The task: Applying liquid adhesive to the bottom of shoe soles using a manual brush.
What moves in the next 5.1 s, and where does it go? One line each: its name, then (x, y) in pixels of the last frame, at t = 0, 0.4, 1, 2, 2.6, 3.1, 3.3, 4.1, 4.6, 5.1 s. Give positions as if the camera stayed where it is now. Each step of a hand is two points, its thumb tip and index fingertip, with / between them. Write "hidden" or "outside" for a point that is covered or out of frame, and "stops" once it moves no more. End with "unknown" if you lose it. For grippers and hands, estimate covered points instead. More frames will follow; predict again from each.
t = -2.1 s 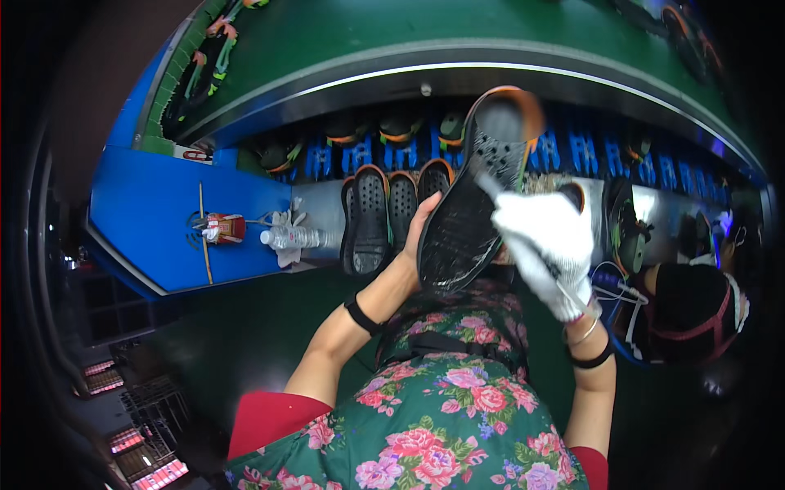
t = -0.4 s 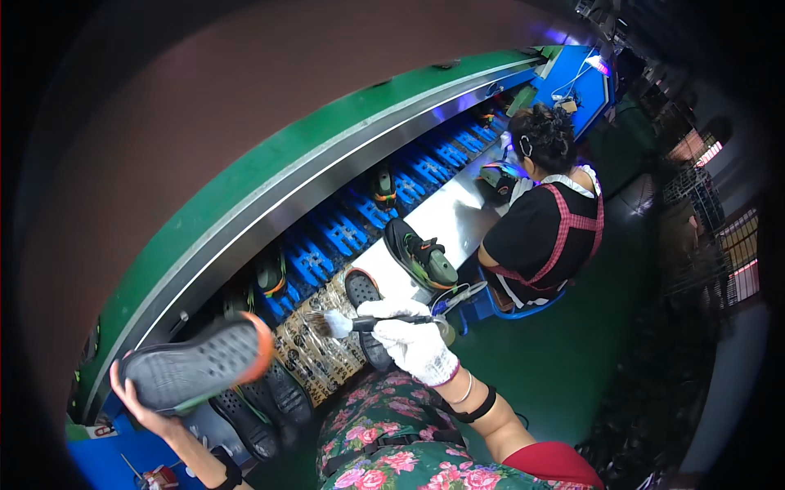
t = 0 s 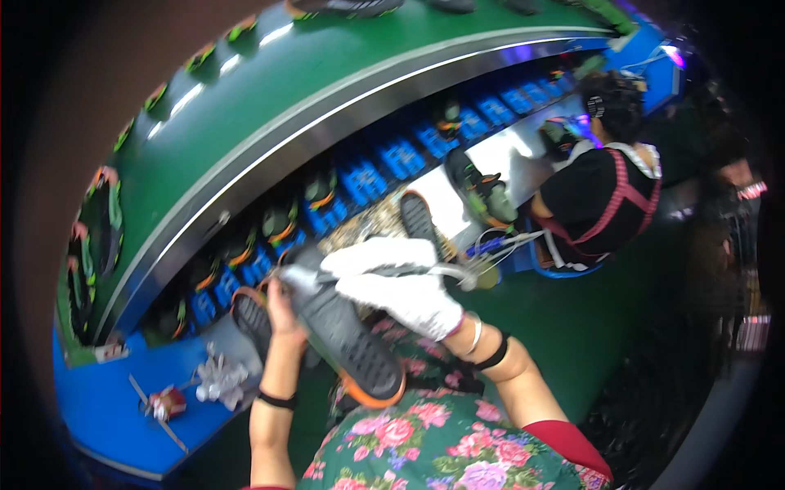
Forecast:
glue brush with feed tube: (337, 277) (352, 271) (304, 292) (303, 308) (313, 310) (326, 318) (323, 328) (339, 336) (342, 339) (347, 338)
black sole with orange heel: (341, 331) (346, 298) (337, 291) (308, 282) (290, 280) (273, 274) (267, 269) (257, 270) (261, 268) (274, 266)
left hand: (265, 272)/(294, 261) (282, 298)/(354, 268) (285, 309)/(340, 269) (283, 309)/(323, 271) (244, 297)/(318, 262) (226, 297)/(300, 258) (218, 304)/(288, 250) (257, 283)/(302, 268) (249, 283)/(307, 265) (215, 305)/(307, 255)
right hand: (345, 288)/(336, 266) (358, 284)/(351, 269) (337, 317)/(314, 300) (335, 330)/(315, 321) (343, 337)/(322, 329) (352, 344)/(334, 336) (353, 349)/(336, 340) (364, 349)/(357, 341) (370, 356)/(353, 351) (371, 364)/(355, 361)

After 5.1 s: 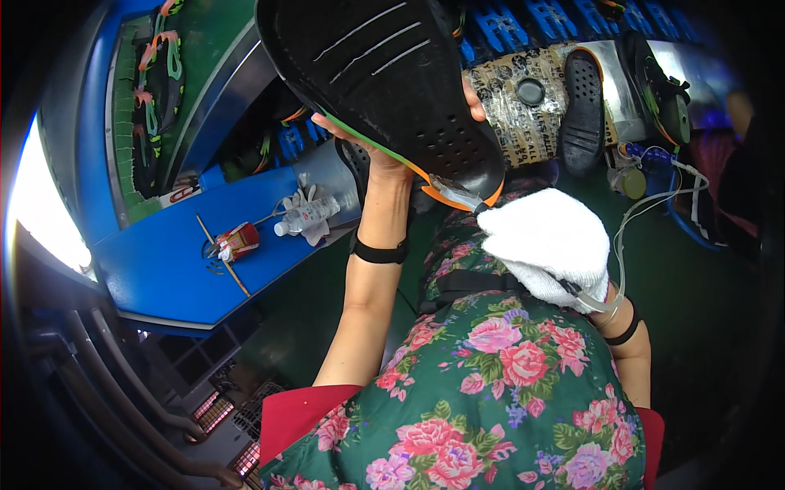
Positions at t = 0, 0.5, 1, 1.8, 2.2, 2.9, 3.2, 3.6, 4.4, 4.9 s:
glue brush with feed tube: (480, 208) (491, 205) (493, 201) (482, 215) (466, 235) (522, 135) (520, 149) (524, 62) (510, 87) (462, 159)
black sole with orange heel: (390, 86) (398, 88) (397, 88) (510, 103) (512, 124) (506, 126) (486, 120) (488, 99) (468, 88) (439, 60)
left hand: (294, 137)/(445, 75) (307, 131)/(449, 81) (344, 105)/(465, 94) (404, 68)/(514, 85) (461, 68)/(511, 102) (488, 139)/(516, 137) (395, 121)/(473, 95) (423, 123)/(510, 106) (412, 116)/(498, 97) (388, 92)/(514, 59)
right hand: (498, 254)/(482, 248) (513, 242)/(503, 232) (518, 235)/(515, 229) (504, 256)/(494, 250) (505, 256)/(484, 256) (550, 161)/(543, 150) (543, 184)/(540, 172) (555, 140)/(536, 107) (534, 153)/(520, 131) (498, 203)/(486, 188)

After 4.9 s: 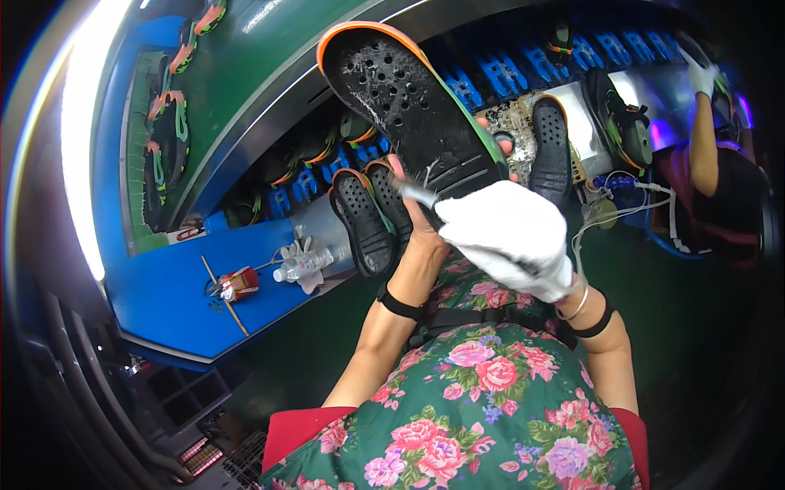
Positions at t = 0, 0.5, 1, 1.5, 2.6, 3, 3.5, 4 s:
glue brush with feed tube: (437, 203) (461, 197) (470, 127) (466, 197) (484, 246) (465, 275) (466, 245) (474, 182)
black sole with orange heel: (420, 125) (408, 130) (452, 113) (437, 113) (459, 143) (465, 152) (488, 133) (422, 167)
left hand: (380, 152)/(479, 119) (372, 144)/(459, 105) (403, 155)/(459, 133) (398, 145)/(487, 109) (387, 143)/(483, 106) (386, 140)/(495, 118) (413, 135)/(460, 130) (376, 190)/(448, 167)
right hand: (468, 236)/(456, 224) (480, 245)/(469, 233) (492, 194)/(469, 175) (496, 220)/(493, 208) (506, 268)/(505, 260) (494, 291)/(479, 281) (494, 266)/(488, 258) (499, 188)/(492, 176)

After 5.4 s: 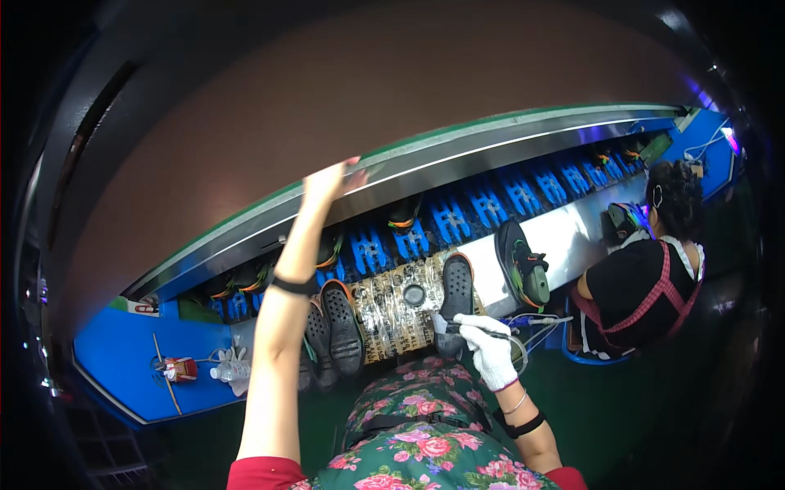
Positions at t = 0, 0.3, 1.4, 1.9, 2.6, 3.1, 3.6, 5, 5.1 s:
glue brush with feed tube: (466, 328) (475, 319) (352, 319) (344, 322) (338, 341) (341, 348) (350, 358) (359, 367) (361, 364)
black sole with orange heel: hidden (256, 248) (358, 345) (367, 341) (351, 332) (342, 321) (323, 314) (297, 299) (297, 299)
left hand: (335, 147)/(324, 135) (200, 298)/(187, 283) (303, 333)/(361, 320) (316, 341)/(364, 321) (309, 339)/(355, 318) (296, 326)/(367, 313) (275, 320)/(355, 307) (303, 300)/(335, 301) (303, 301)/(336, 301)
right hand: (463, 332)/(461, 321) (485, 328)/(484, 310) (368, 336)/(360, 323) (368, 345)/(352, 330) (362, 368)/(351, 357) (366, 381)/(349, 370) (370, 385)/(359, 377) (377, 383)/(371, 376) (378, 382)/(371, 374)

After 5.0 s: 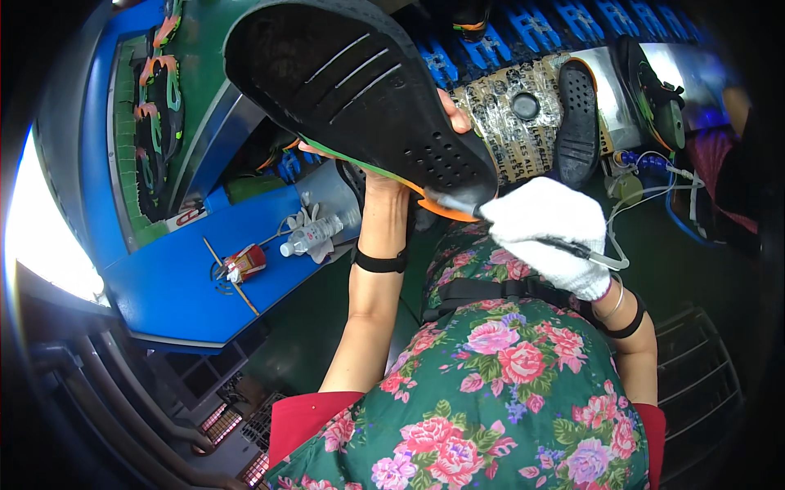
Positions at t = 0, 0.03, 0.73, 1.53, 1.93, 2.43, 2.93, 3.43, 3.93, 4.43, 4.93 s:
glue brush with feed tube: (478, 212) (481, 205) (474, 217) (494, 232) (478, 224) (463, 241) (522, 220) (511, 156) (514, 177) (443, 151) (491, 141)
black sole with orange heel: (368, 108) (368, 107) (372, 108) (425, 104) (459, 106) (500, 125) (465, 141) (474, 145) (462, 139) (480, 154) (460, 137)
left hand: (379, 108)/(436, 103) (380, 108)/(437, 104) (359, 117)/(434, 93) (314, 106)/(456, 56) (342, 80)/(481, 51) (407, 70)/(505, 91) (408, 91)/(493, 106) (456, 153)/(493, 163) (395, 165)/(474, 131) (420, 172)/(492, 154) (406, 157)/(474, 132)
right hand: (504, 238)/(498, 227) (506, 236)/(499, 224) (496, 250)/(483, 243) (515, 250)/(515, 242) (504, 265)/(493, 256) (501, 273)/(476, 273) (523, 238)/(511, 224) (531, 201)/(519, 175) (535, 214)/(534, 199) (486, 216)/(443, 194) (514, 192)/(501, 180)

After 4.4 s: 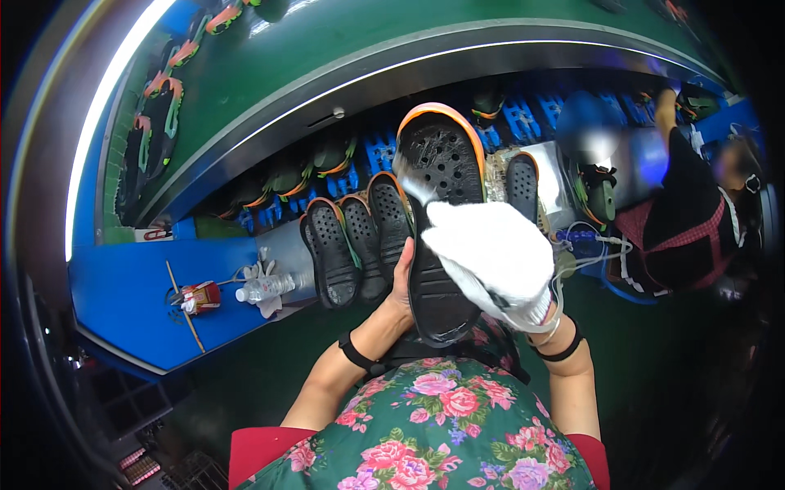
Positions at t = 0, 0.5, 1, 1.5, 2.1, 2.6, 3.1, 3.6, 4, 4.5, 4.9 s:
glue brush with feed tube: (430, 203) (462, 201) (424, 238) (431, 232) (419, 279) (422, 265) (416, 294) (443, 248) (428, 259) (496, 233) (560, 234)
black sole with orange heel: (442, 223) (427, 209) (408, 185) (385, 179) (379, 172) (394, 175) (445, 191) (434, 182) (381, 202) (182, 109) hidden
left hand: (389, 235)/(451, 224) (380, 221)/(439, 206) (360, 198)/(447, 176) (350, 191)/(436, 158) (340, 186)/(423, 147) (340, 187)/(434, 160) (373, 178)/(425, 173) (380, 180)/(430, 170) (327, 226)/(396, 195) (187, 164)/(214, 123) (514, 253)/(510, 240)
right hand: (453, 257)/(429, 231) (474, 241)/(468, 227) (438, 278)/(427, 264) (451, 275)/(442, 260) (443, 297)/(441, 290) (445, 298)/(434, 288) (439, 324)/(428, 316) (461, 257)/(458, 245) (450, 273)/(448, 260) (510, 236)/(507, 220) (573, 239)/(571, 224)

